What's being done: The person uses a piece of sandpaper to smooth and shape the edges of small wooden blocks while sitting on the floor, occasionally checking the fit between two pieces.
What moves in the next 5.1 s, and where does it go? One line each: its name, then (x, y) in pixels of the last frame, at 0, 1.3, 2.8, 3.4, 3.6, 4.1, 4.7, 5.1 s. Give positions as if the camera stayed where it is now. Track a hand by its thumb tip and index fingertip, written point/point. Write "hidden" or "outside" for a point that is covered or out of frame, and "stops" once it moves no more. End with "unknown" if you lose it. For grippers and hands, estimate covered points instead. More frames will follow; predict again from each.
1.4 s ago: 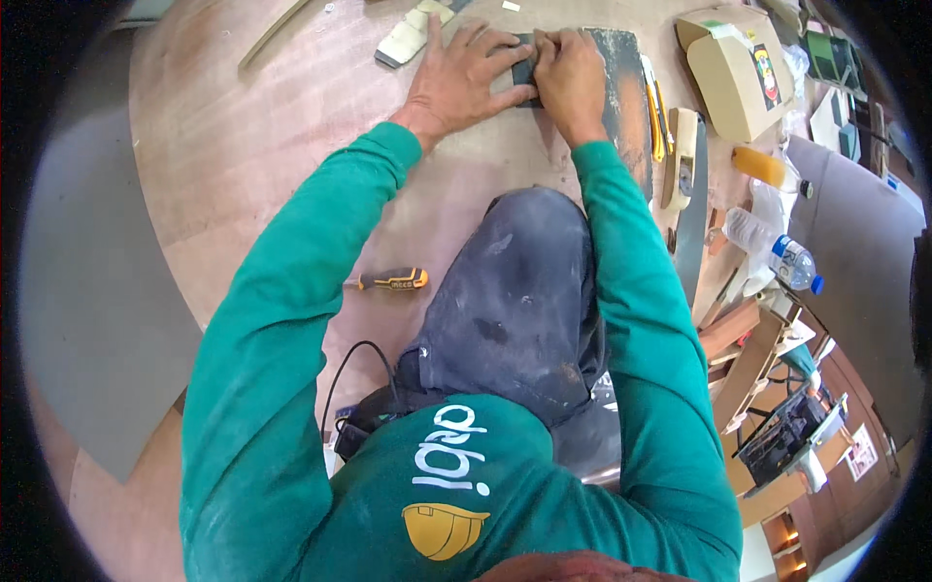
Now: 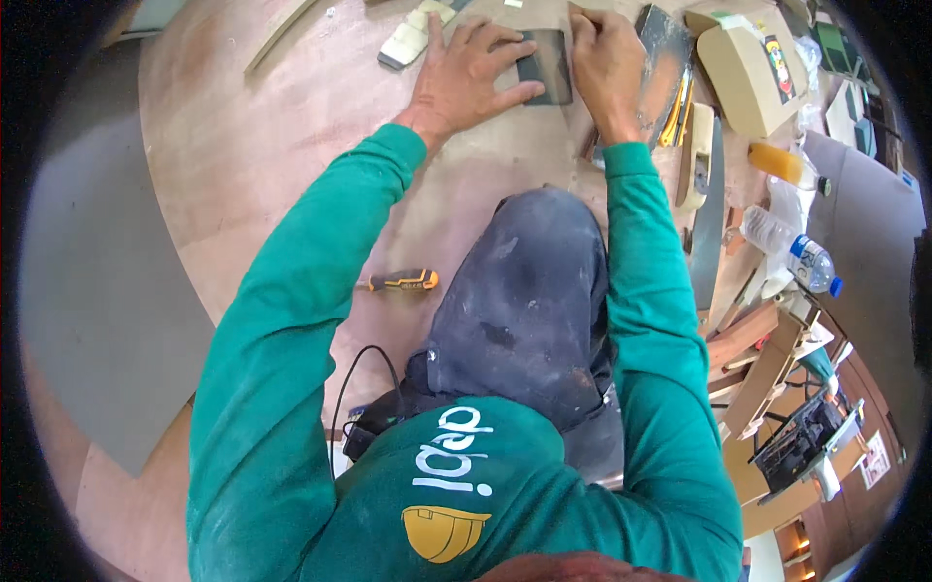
thin brown wooden strip: (585, 51) (556, 117) (559, 131) (556, 89) (553, 110) (557, 85) (554, 94) (552, 72)
right hand: (575, 21)/(577, 19) (561, 82)/(562, 77) (557, 83)/(558, 81) (556, 54)/(558, 50) (552, 61)/(554, 58) (553, 52)/(559, 52) (553, 54)/(561, 54) (553, 36)/(559, 41)

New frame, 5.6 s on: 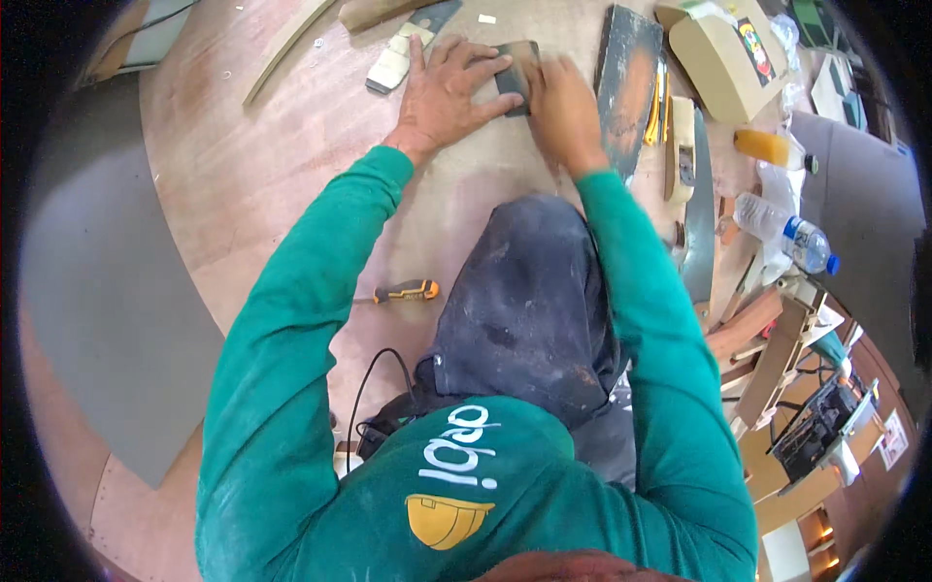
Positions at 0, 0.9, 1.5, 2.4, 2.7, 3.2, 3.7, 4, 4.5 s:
thin brown wooden strip: (536, 112) (535, 112) (536, 133) (534, 95) (533, 113) (531, 78) (538, 76) (536, 79) (541, 118)
right hand: (530, 74)/(537, 74) (531, 72)/(539, 74) (534, 83)/(540, 82) (526, 64)/(535, 68) (530, 71)/(535, 71) (524, 42)/(529, 38) (536, 49)/(539, 51) (532, 67)/(541, 65) (540, 92)/(547, 89)

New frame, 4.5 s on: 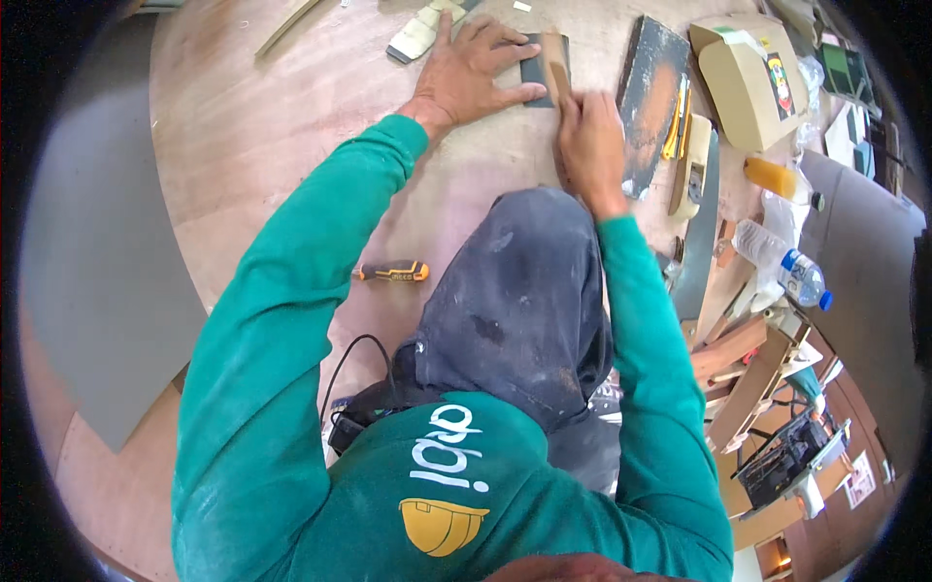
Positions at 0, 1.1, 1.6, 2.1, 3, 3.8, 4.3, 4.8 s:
thin brown wooden strip: (564, 115) (565, 114) (574, 63) (565, 91) (563, 91) (570, 101) (563, 89) (564, 129)
right hand: (568, 88)/(575, 87) (571, 88)/(577, 90) (570, 55)/(578, 56) (568, 77)/(576, 83) (567, 77)/(576, 79) (574, 85)/(588, 90) (565, 68)/(574, 72) (566, 88)/(573, 97)

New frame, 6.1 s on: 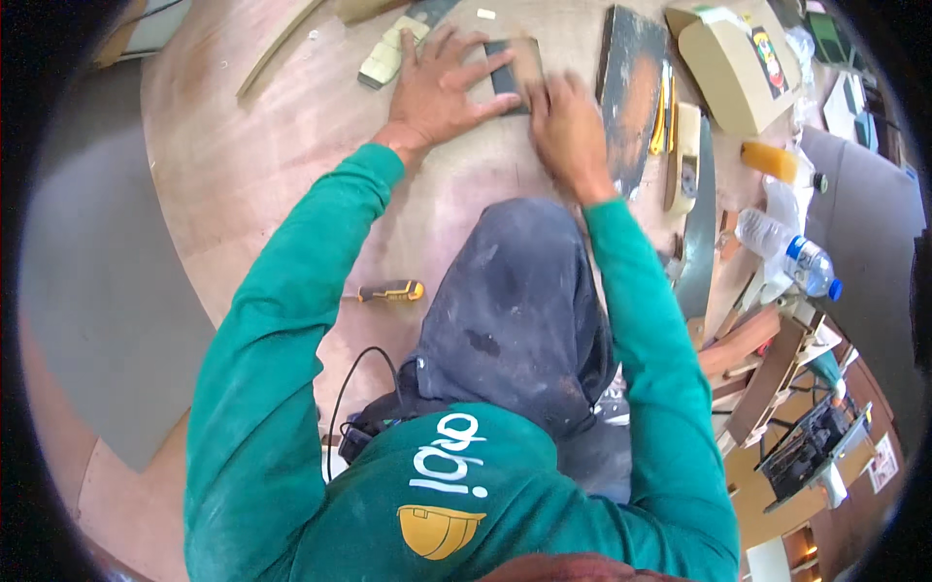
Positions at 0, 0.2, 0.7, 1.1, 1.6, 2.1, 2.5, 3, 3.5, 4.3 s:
thin brown wooden strip: (537, 122) (543, 111) (542, 135) (543, 121) (553, 104) (540, 147) (537, 139) (550, 97) (539, 138) (542, 106)
right hand: (538, 80)/(548, 86) (540, 76)/(551, 81) (533, 84)/(544, 88) (537, 73)/(543, 75) (542, 59)/(552, 64) (532, 90)/(541, 96) (533, 84)/(543, 90) (541, 51)/(553, 59) (542, 95)/(551, 99) (534, 65)/(543, 64)

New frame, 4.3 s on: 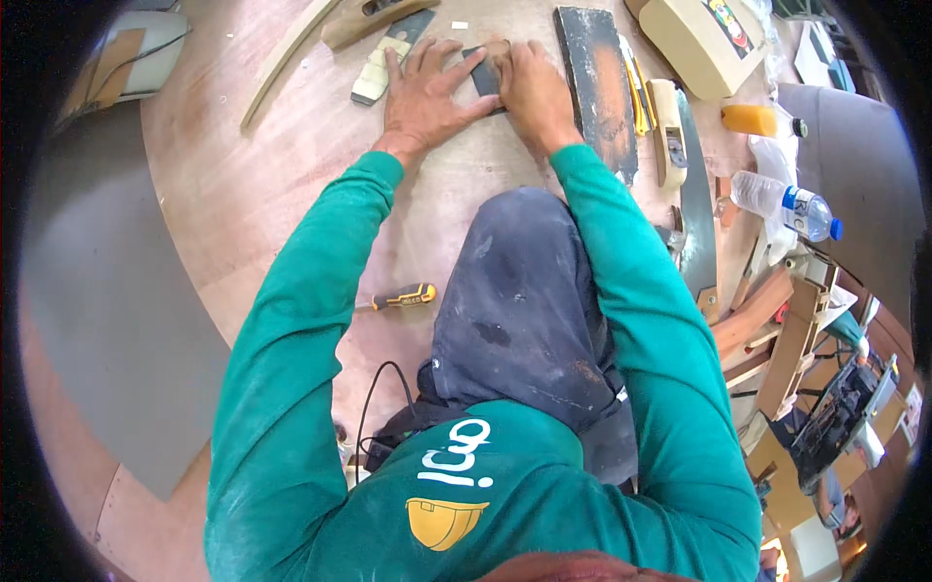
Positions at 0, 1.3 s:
thin brown wooden strip: (515, 105) (506, 66)
right hand: (501, 68)/(509, 66) (507, 49)/(511, 36)

